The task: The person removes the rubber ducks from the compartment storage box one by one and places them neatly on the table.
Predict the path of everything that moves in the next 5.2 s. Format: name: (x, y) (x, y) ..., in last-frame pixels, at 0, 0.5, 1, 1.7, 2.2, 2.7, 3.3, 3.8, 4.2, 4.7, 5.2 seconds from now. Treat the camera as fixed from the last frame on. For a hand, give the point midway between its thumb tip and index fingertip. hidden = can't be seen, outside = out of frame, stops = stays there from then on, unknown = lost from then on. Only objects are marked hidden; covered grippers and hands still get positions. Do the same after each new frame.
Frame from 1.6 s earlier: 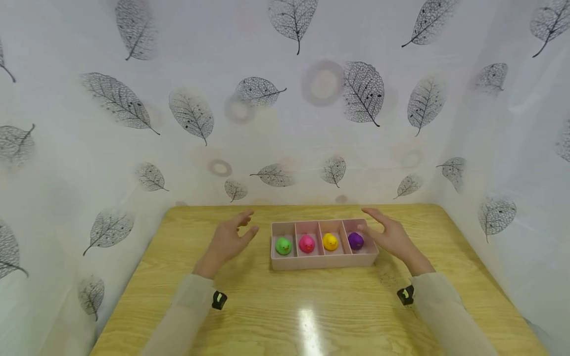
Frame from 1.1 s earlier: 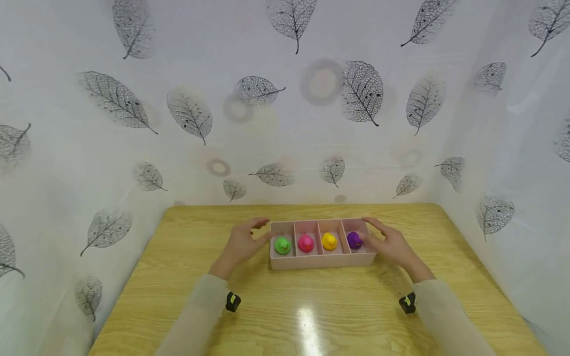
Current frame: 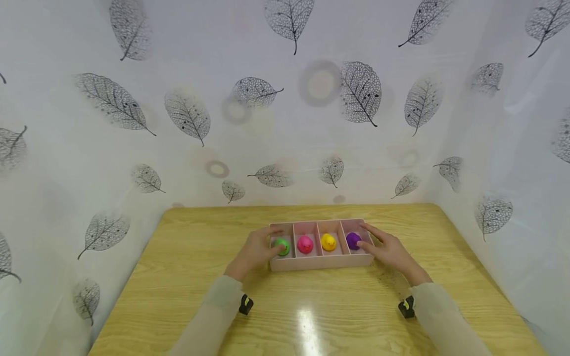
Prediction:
green rubber duck: (282, 246) (282, 246) (283, 246) (283, 245) (283, 245) (284, 242) (284, 238) (279, 232) (271, 225) (259, 228) (250, 233)
left hand: (284, 240) (285, 244) (284, 248) (285, 249) (285, 248) (286, 245) (285, 241) (281, 234) (271, 227) (259, 229) (250, 233)

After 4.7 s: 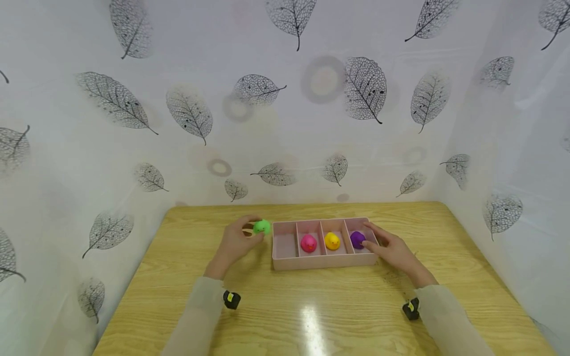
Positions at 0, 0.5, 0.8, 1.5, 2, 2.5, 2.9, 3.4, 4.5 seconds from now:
green rubber duck: (262, 227) (253, 232) (249, 237) (243, 242) stops
left hand: (262, 228) (253, 232) (248, 237) (241, 242) (241, 243) (241, 244) (241, 244) (243, 239) (272, 230)

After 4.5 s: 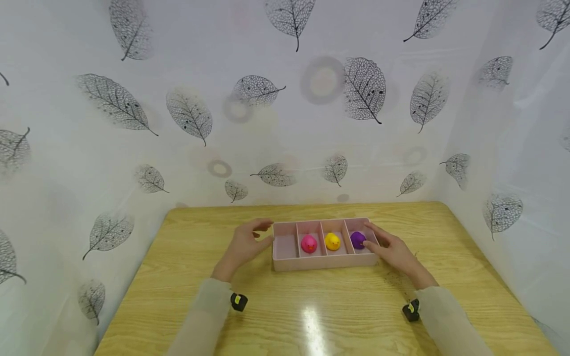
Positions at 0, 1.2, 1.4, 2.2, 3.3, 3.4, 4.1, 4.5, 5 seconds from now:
left hand: (273, 230) (296, 235) (298, 237) (306, 240) (311, 243) stops

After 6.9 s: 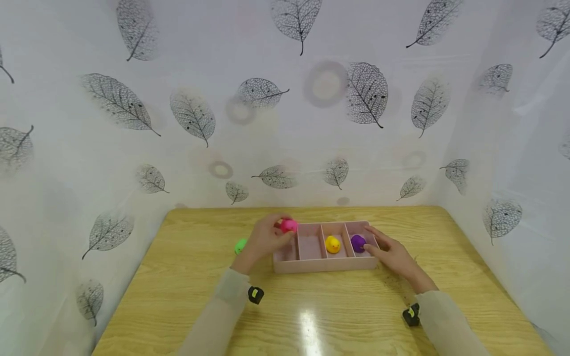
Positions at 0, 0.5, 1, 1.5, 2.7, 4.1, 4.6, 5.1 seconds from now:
pink rubber duck: (289, 226) (272, 227) (256, 230) (239, 232) (222, 243) stops
left hand: (293, 229) (274, 228) (256, 231) (241, 233) (224, 243) (223, 246) (223, 242) (243, 230)

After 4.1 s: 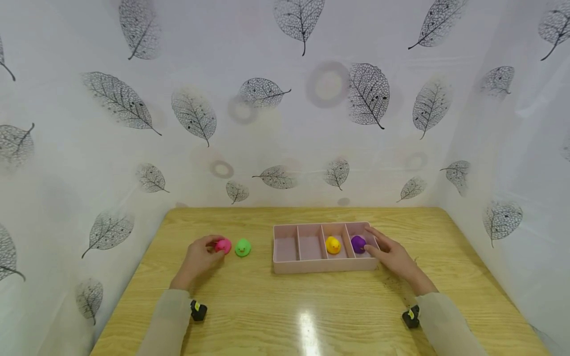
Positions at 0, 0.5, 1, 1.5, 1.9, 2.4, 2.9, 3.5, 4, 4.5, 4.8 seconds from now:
left hand: (223, 246) (223, 242) (243, 230) (267, 227) (283, 227) (304, 232) (315, 234) (323, 236) (329, 240) (335, 241) (336, 244)

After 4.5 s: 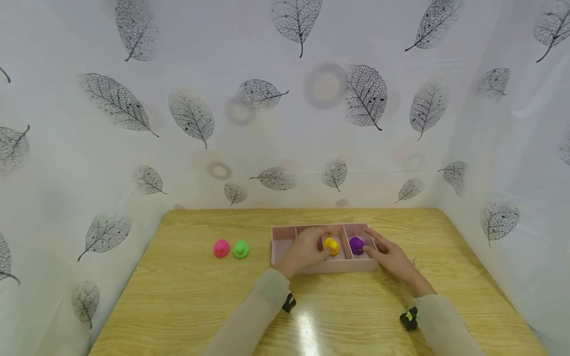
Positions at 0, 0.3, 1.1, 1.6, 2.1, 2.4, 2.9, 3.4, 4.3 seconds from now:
yellow rubber duck: (331, 246) (331, 246) (332, 246) (333, 246) (333, 247) (334, 249) (334, 248) (334, 244) (324, 235)

